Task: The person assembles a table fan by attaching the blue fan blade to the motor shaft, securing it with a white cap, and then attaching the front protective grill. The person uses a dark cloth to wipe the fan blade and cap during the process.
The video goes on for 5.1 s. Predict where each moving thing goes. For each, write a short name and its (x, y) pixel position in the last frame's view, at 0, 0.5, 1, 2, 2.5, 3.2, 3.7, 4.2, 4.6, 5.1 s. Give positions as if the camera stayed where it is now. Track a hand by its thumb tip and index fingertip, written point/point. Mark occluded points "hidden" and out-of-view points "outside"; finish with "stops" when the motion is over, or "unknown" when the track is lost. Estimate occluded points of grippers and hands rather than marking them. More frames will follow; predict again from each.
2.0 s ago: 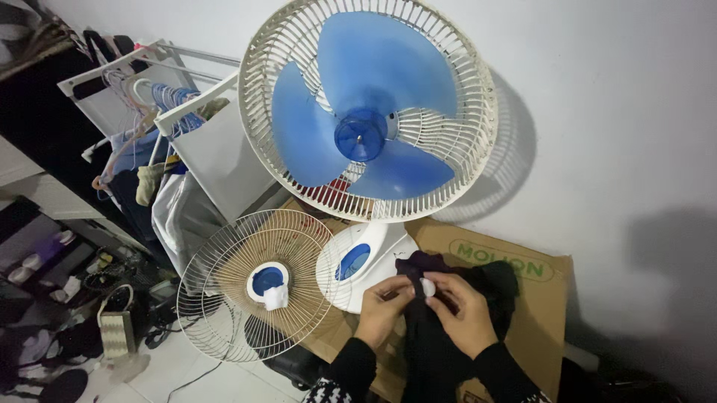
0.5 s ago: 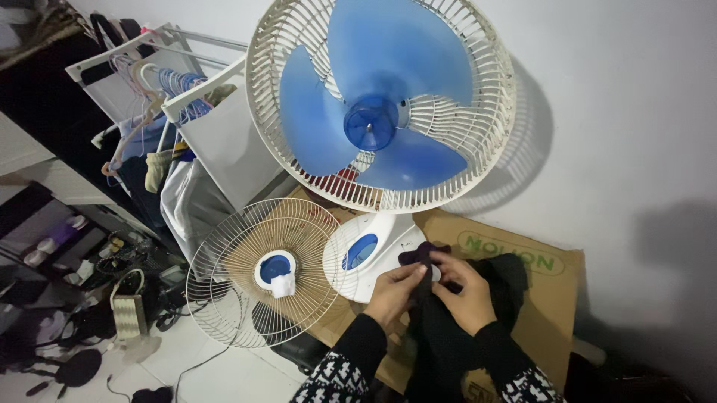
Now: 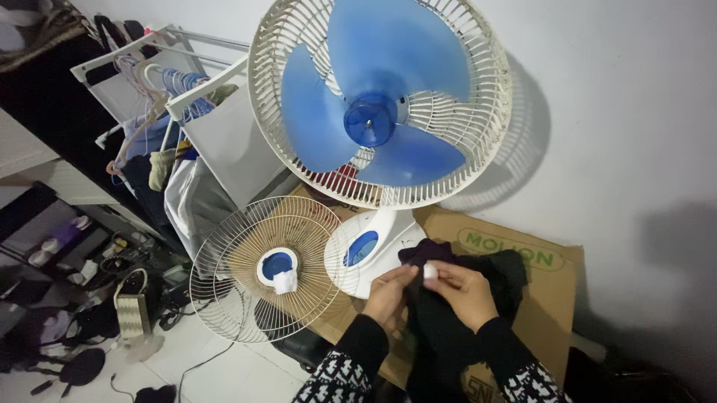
white blade cap: (430, 271) (431, 272) (431, 274) (428, 271) (405, 266) (395, 266) (397, 267) (409, 278) (404, 272) (381, 251)
dark cloth: (454, 308) (453, 312) (451, 312) (451, 312) (443, 310) (451, 300) (447, 309) (441, 312) (436, 307) (379, 266)
left hand: (413, 271)/(418, 268) (426, 283)/(417, 262) (415, 281)/(409, 264) (388, 270)/(399, 261) (404, 277)/(407, 269) (390, 273)/(401, 266) (393, 277)/(400, 265) (407, 285)/(409, 272) (402, 280)/(403, 266) (383, 262)/(384, 248)
right hand: (428, 283)/(428, 262) (425, 267)/(425, 284) (440, 266)/(428, 277) (428, 285)/(432, 249) (433, 281)/(436, 244) (412, 285)/(418, 255) (440, 267)/(441, 274) (424, 267)/(428, 259) (421, 267)/(424, 260) (387, 266)/(397, 231)

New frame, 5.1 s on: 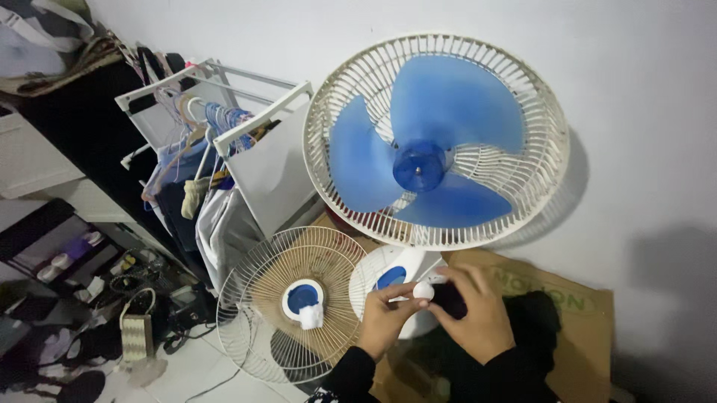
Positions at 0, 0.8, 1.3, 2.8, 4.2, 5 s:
white blade cap: (423, 292) (419, 247) (415, 248) (418, 239) (407, 242) (428, 217)
left hand: (424, 303)/(423, 288) (399, 255)/(396, 236) (400, 254)/(396, 245) (365, 240)/(363, 230) (398, 270)/(394, 247) (386, 233)/(387, 206)
right hand: (432, 308)/(441, 274) (426, 258)/(420, 237) (423, 258)/(420, 236) (422, 250)/(422, 231) (416, 249)/(407, 230) (432, 229)/(436, 213)

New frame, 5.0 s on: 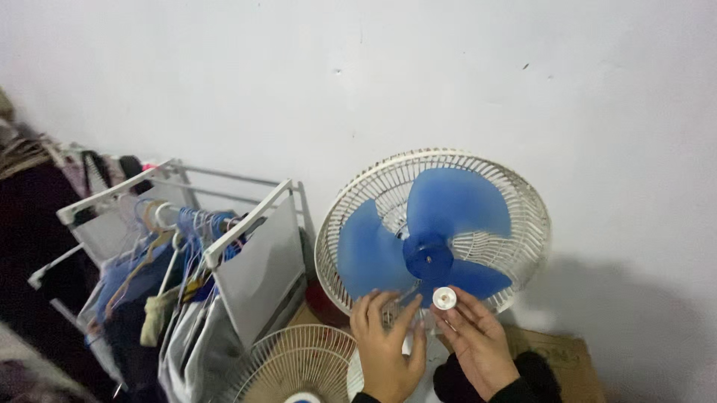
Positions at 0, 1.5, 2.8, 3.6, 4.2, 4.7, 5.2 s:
white blade cap: (444, 298) (442, 275) (427, 264) (419, 259) stops
left hand: (419, 326)/(418, 299) (405, 282)/(402, 245) (400, 268)/(404, 244) stops
right hand: (453, 311)/(448, 292) (434, 286)/(453, 273) (421, 279)/(433, 262) (415, 271)/(425, 253) (417, 264)/(430, 253) (415, 263)/(430, 257) (410, 266)/(422, 252)

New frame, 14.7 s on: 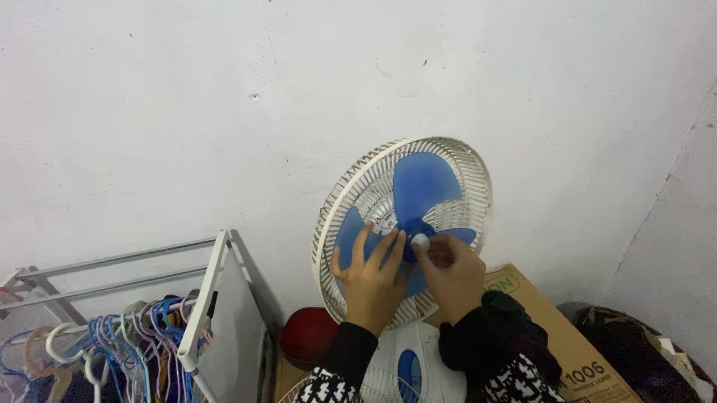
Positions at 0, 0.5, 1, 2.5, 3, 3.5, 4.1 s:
dark cloth: (495, 341) (495, 341) (495, 341) (495, 341) (495, 341) (495, 341) (508, 350)
left hand: (409, 267)/(403, 237) (401, 267)/(404, 238) (404, 267)/(402, 239) (408, 279)/(395, 240) (409, 279)/(392, 241) (427, 285)/(413, 251) (457, 329)/(451, 321)
right hand: (416, 243)/(428, 242) (416, 254)/(427, 239) (418, 259)/(422, 235) (430, 293)/(430, 296) (439, 275)/(443, 251) (450, 276)/(449, 257) (482, 300)/(478, 293)

